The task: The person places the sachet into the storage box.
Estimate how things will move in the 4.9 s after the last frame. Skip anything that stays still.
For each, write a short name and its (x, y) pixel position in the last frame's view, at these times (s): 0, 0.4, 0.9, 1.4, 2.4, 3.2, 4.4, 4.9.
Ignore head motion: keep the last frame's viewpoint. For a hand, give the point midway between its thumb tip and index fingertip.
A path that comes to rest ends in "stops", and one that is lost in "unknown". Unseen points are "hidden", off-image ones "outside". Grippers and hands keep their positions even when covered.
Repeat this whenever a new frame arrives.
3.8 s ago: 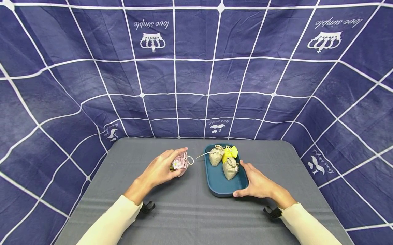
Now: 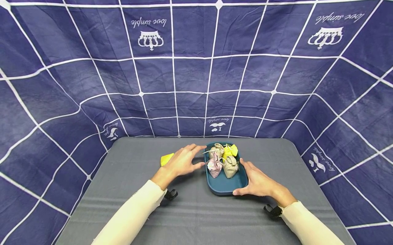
yellow sachet: (166, 161) (166, 161) (166, 161) (169, 164) (174, 165) (173, 163) (185, 161) (192, 163)
left hand: (203, 157) (188, 158) (176, 163) (172, 163) (172, 168) (171, 164) (185, 163) (193, 165)

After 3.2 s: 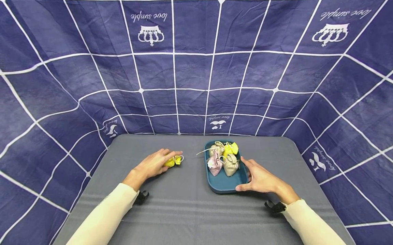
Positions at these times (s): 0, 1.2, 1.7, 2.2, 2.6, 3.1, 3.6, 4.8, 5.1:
yellow sachet: (173, 161) (184, 160) (192, 162) (204, 164) (214, 167) (221, 170) (223, 171) (224, 180) (224, 180)
left hand: (171, 162) (185, 162) (193, 163) (205, 166) (216, 169) (223, 171) (225, 172) (220, 180) (214, 177)

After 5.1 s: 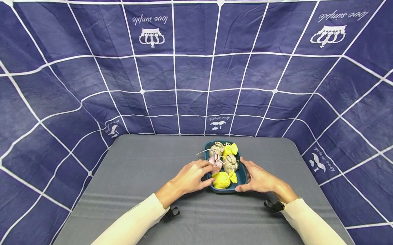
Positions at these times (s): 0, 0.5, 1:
left hand: (213, 177) (201, 175) (189, 174)

